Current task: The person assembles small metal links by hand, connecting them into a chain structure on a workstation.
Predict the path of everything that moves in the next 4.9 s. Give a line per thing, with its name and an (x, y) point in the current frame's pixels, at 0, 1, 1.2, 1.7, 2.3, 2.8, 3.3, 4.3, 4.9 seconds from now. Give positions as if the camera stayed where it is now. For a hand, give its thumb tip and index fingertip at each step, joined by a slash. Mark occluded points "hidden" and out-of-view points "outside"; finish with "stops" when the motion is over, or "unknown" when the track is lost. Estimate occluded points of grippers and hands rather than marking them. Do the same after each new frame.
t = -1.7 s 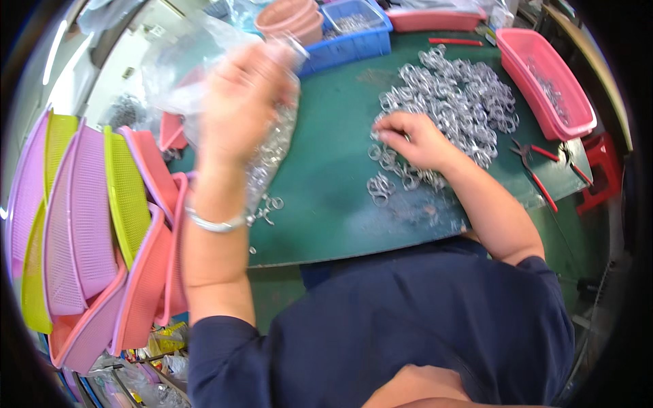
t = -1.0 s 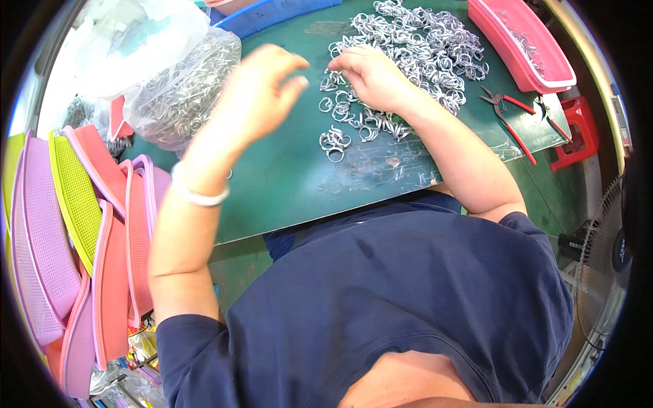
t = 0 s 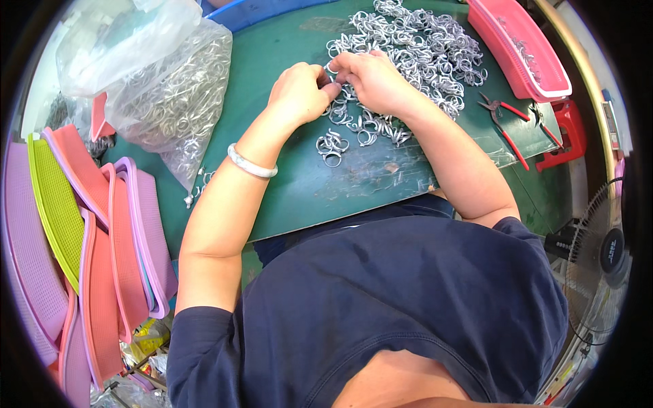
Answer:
handful of silver metal rings: (322, 91) (325, 71) (327, 72) (309, 95) (304, 98) (300, 100) (300, 93) (298, 103) (288, 110)
linked cluster of silver rings: hidden hidden hidden hidden hidden (335, 111) (323, 113) (339, 113) (326, 98)
left hand: (333, 89)/(321, 83) (313, 63)/(317, 75) (311, 66)/(324, 71) (293, 77)/(310, 84) (314, 110)/(311, 91) (310, 104)/(308, 98) (301, 92)/(299, 94) (306, 102)/(312, 98) (293, 88)/(304, 86)
right hand: (352, 78)/(333, 69) (336, 73)/(329, 68) (335, 74)/(329, 72) (332, 80)/(320, 80) (343, 103)/(335, 89) (340, 102)/(332, 88) (331, 114)/(329, 107) (345, 120)/(330, 101) (329, 110)/(319, 80)

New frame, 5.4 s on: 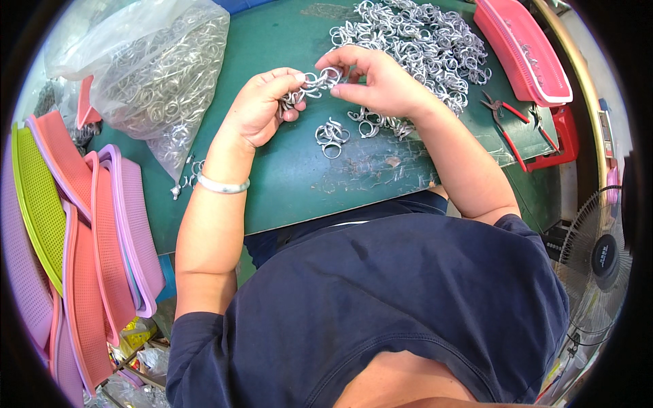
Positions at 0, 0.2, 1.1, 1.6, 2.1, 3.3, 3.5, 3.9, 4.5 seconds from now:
linked cluster of silver rings: (323, 80) (325, 72) (333, 64) (333, 62) (333, 62) (331, 71) (333, 73) (327, 73) (325, 75)
left hand: (301, 75)/(305, 82) (292, 68)/(300, 78) (288, 63)/(308, 76) (294, 71)/(311, 78) (296, 73)/(305, 77) (303, 81)/(307, 74) (301, 77)/(305, 73) (299, 75)/(304, 71) (309, 73)/(312, 72)
right hand: (336, 91)/(320, 68) (339, 78)/(323, 59) (346, 62)/(330, 48) (347, 61)/(331, 47) (346, 58)/(333, 46) (341, 71)/(322, 52) (334, 81)/(323, 65) (334, 75)/(328, 67) (332, 70)/(323, 67)

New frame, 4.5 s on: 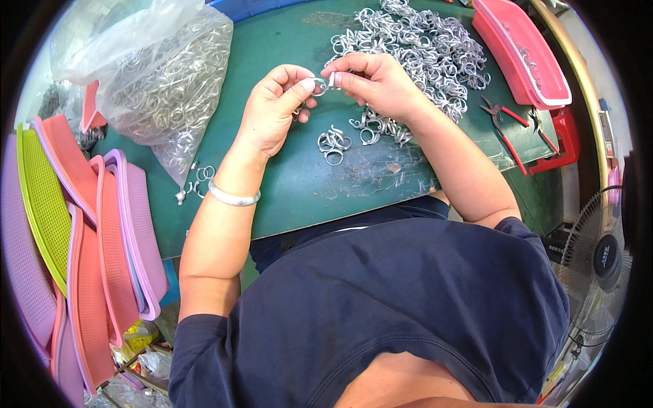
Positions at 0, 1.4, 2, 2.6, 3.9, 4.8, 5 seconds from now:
handful of silver metal rings: (298, 108) (298, 109) (294, 101) (289, 93) (289, 93) hidden hidden
linked cluster of silver rings: (326, 84) (330, 76) (331, 73) (331, 71) (328, 69) (304, 88) (314, 78)
open silver metal link: (317, 87) (319, 76) (317, 74) (316, 71) (309, 71) (431, 9) (525, 37)
left hand: (311, 81)/(314, 80) (313, 81)/(314, 80) (319, 82)/(316, 80) (317, 82)/(314, 78) (319, 84)/(310, 79) (432, 20)/(428, 14) (526, 44)/(517, 37)
right hand: (333, 79)/(324, 76) (338, 73)/(333, 79) (337, 73)/(336, 84) (338, 72)/(337, 83) (333, 68)/(330, 79) (312, 88)/(316, 91) (311, 85)/(314, 87)

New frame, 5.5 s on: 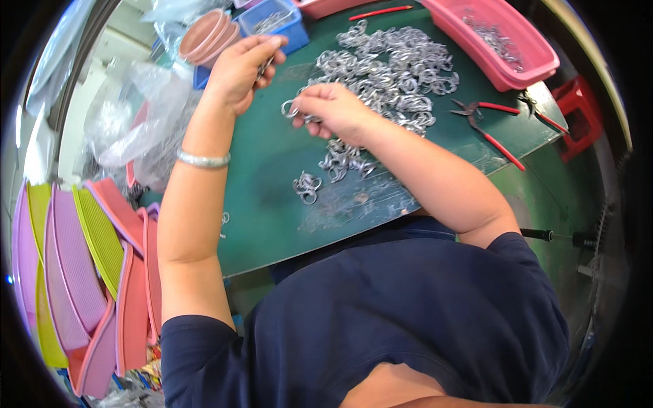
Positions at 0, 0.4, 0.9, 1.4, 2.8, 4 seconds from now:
handful of silver metal rings: (263, 67) (265, 112) (268, 161) (270, 165) (276, 165) (281, 167)
linked cluster of silver rings: (295, 110) (291, 129) (288, 135) (290, 135) (288, 133) (299, 133)
left hand: (280, 42)/(287, 46) (283, 132)/(284, 131) (265, 137)/(275, 138) (265, 138)/(275, 143) (279, 146)/(283, 142) (287, 150)/(294, 143)
right hand: (293, 106)/(291, 116) (292, 119)/(289, 130) (295, 133)/(285, 127) (297, 129)/(286, 120) (294, 136)/(283, 120) (307, 126)/(290, 119)

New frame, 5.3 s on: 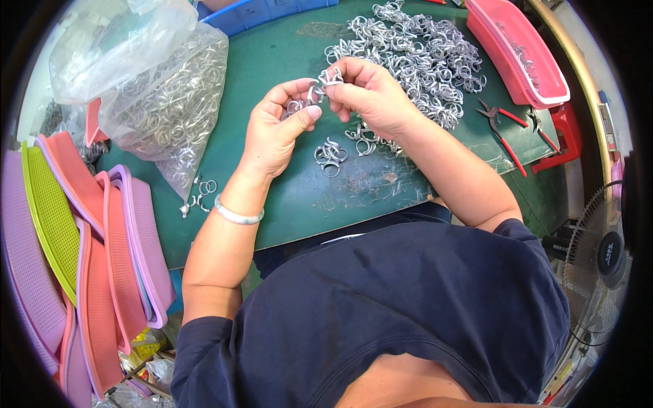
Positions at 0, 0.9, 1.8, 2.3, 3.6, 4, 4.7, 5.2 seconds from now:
handful of silver metal rings: (295, 108) (287, 100) (296, 122) (299, 125) (302, 122) (298, 110) (516, 21) (295, 47)
linked cluster of silver rings: (329, 82) (330, 81) (317, 86) (324, 95) (325, 87) (329, 85) (333, 72) (336, 62)
left hand: (317, 106)/(312, 87) (298, 99)/(296, 92) (302, 96)/(306, 95) (311, 106)/(314, 105) (310, 107)/(314, 105) (303, 100)/(309, 94) (530, 14)/(525, 16) (321, 16)/(321, 24)
right hand: (328, 89)/(326, 86) (329, 92)/(329, 87) (327, 90)/(319, 83) (328, 89)/(326, 88) (334, 73)/(326, 75) (335, 79)/(330, 75) (312, 100)/(315, 91) (336, 73)/(333, 59)

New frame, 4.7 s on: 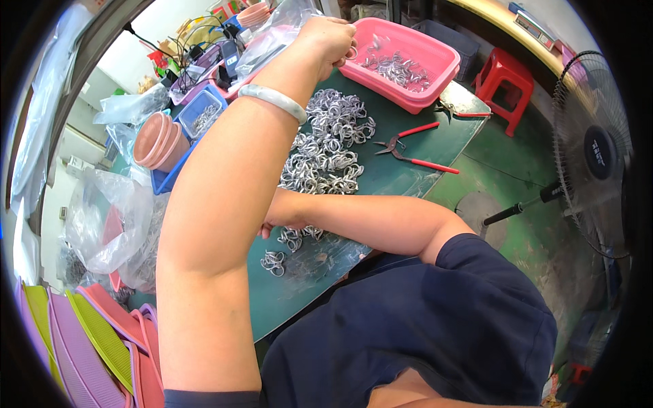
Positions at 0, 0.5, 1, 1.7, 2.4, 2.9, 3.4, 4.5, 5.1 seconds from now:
handful of silver metal rings: (350, 51) (213, 200) (240, 231) (242, 242) (248, 241) (247, 241) (231, 232) hidden hidden
linked cluster of silver rings: (245, 204) (242, 197) (240, 212) (241, 216) (249, 211) (251, 215) hidden hidden hidden
small clump of silver rings: (272, 261) (272, 261) (272, 261) (272, 261) (272, 261) (272, 261) (272, 261) (249, 224) (248, 223)
left hand: (353, 31)/(356, 35) (215, 173)/(221, 175) (236, 216)/(238, 211) (231, 221)/(239, 220) (241, 224)/(243, 223) (235, 227)/(238, 223) (219, 218)/(224, 218) (242, 235)/(234, 219) (236, 232)/(240, 224)
right hand: (245, 226)/(246, 218) (244, 206)/(240, 194) (248, 220)/(238, 207) (247, 212)/(247, 210) (250, 205)/(246, 202) (252, 210)/(245, 208) (250, 218)/(241, 207) (251, 234)/(235, 222) (257, 226)/(239, 208)

